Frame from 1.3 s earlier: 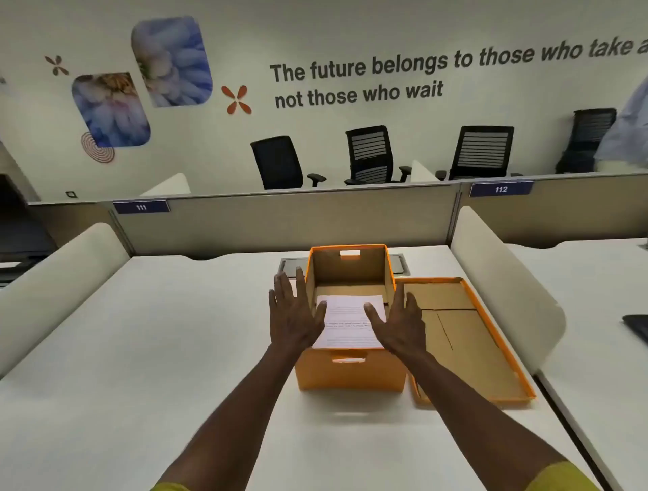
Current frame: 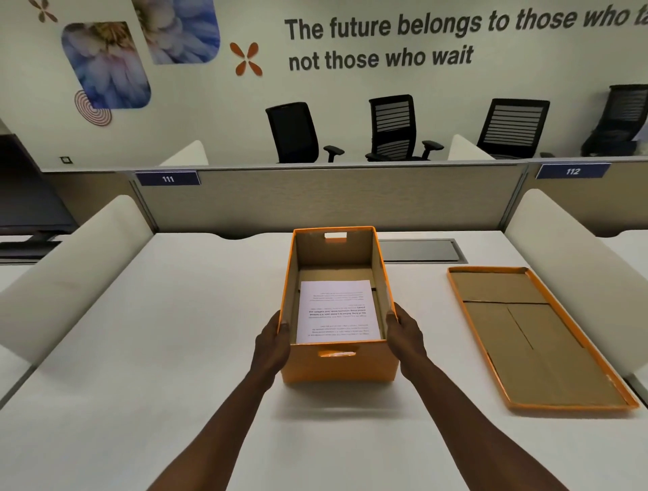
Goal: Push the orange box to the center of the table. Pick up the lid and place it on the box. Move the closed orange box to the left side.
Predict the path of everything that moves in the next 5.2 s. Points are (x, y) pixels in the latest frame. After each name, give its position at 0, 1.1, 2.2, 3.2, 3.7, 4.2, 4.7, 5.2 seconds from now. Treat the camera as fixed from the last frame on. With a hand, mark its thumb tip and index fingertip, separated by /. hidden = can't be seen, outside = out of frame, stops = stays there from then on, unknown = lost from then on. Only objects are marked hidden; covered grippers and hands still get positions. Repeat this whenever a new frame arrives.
orange cardboard box: (337, 312) (321, 348) stops
orange box lid: (535, 336) (529, 335) (515, 297) (445, 290) (360, 299) (341, 296) (339, 287) (339, 290)
left hand: (283, 320)/(285, 309) (491, 364)/(467, 362) (491, 315)/(460, 286) (435, 262)/(420, 239) (323, 280)/(308, 268) (316, 289)/(285, 276) (308, 277)/(293, 269) (306, 272)/(288, 265)
right hand: (391, 312)/(390, 305) (503, 384)/(501, 382) (626, 346)/(615, 330) (533, 307)/(516, 307) (422, 312)/(420, 315) (382, 304)/(393, 299) (372, 293)/(393, 278) (373, 293)/(392, 280)

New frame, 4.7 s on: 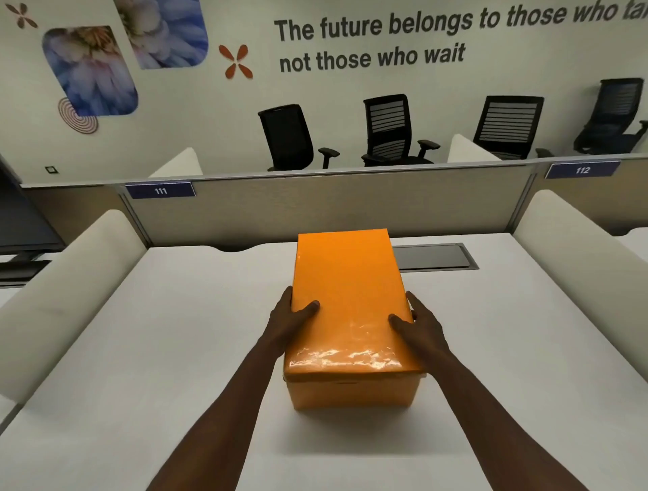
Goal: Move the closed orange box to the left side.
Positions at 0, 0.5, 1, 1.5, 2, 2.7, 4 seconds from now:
orange cardboard box: (352, 390) (352, 390) (352, 390) (352, 390) (339, 377) (315, 390) (34, 355)
orange box lid: (349, 302) (347, 302) (348, 305) (348, 304) (345, 300) (315, 302) (99, 283)
left hand: (321, 298)/(302, 288) (317, 291)/(296, 283) (322, 262)/(297, 250) (307, 263)/(287, 257) (296, 325)/(284, 310) (252, 350)/(259, 336) (20, 324)/(33, 323)
right hand: (390, 313)/(411, 294) (390, 312)/(409, 296) (377, 272)/(390, 256) (383, 272)/(400, 256) (407, 323)/(404, 318) (370, 331)/(362, 325) (135, 308)/(155, 298)

